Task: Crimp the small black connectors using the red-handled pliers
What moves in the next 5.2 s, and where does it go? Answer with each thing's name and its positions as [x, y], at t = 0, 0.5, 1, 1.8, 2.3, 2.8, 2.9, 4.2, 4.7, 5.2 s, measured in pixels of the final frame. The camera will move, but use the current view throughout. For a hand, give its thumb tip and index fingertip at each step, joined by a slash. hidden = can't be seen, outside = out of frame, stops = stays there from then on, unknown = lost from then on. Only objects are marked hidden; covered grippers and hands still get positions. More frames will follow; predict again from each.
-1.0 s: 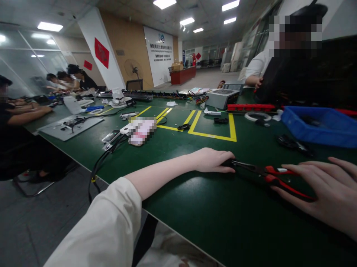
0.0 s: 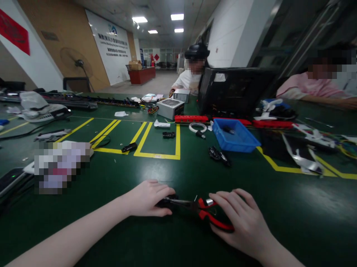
red-handled needle-nose pliers: [201, 208] [208, 200] [209, 191] [206, 176] [194, 167] [190, 157] stops
small black bundled connector cable: [165, 202] [170, 198] [172, 193] [176, 184] [176, 168] [173, 162] [171, 160] [171, 156] [170, 156] [171, 162]
left hand: [170, 212]/[174, 196] [173, 205]/[183, 190] [173, 199]/[182, 190] [182, 188]/[187, 182] [184, 171]/[184, 167] [179, 164]/[178, 163] [179, 162]/[177, 162] [173, 154]/[174, 154] [179, 161]/[175, 151] [180, 167]/[171, 163]
right hand: [214, 215]/[209, 195] [219, 208]/[215, 185] [217, 198]/[215, 179] [208, 182]/[205, 171] [192, 169]/[199, 166] [189, 159]/[193, 155] [188, 156]/[192, 152] stops

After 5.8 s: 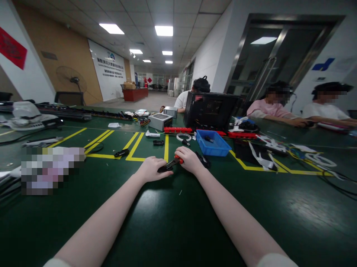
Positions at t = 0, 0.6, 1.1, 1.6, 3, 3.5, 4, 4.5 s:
small black bundled connector cable: [165, 169] [166, 169] [163, 170] [160, 177] [159, 176] [157, 172] stops
left hand: [173, 172]/[164, 171] [173, 172]/[164, 170] [172, 173]/[163, 172] [164, 181]/[158, 179] [164, 181]/[160, 176] [163, 175]/[159, 172] [163, 176]/[159, 172] [162, 175]/[162, 168]
right hand: [176, 159]/[173, 155] [173, 161]/[172, 154] [177, 157]/[175, 156] [178, 161]/[173, 160] stops

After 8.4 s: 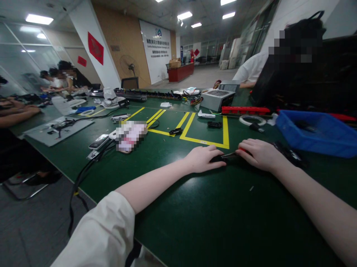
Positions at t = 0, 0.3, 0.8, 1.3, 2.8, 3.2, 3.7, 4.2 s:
left hand: [226, 164]/[223, 156] [227, 164]/[224, 156] [226, 164]/[225, 157] [223, 163]/[226, 157] [222, 164]/[224, 162] [219, 164]/[224, 163] [224, 168]/[223, 163] [224, 170]/[222, 164]

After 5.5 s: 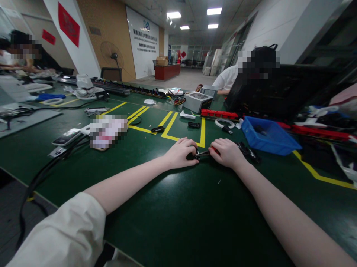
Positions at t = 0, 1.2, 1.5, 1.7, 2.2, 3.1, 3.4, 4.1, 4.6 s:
right hand: [209, 148]/[212, 152] [209, 149]/[213, 153] [210, 148]/[212, 152] [209, 148]/[212, 152] [209, 148]/[213, 152] [207, 149]/[213, 153] [206, 151]/[213, 152] [203, 156]/[210, 150] [203, 156]/[212, 152]

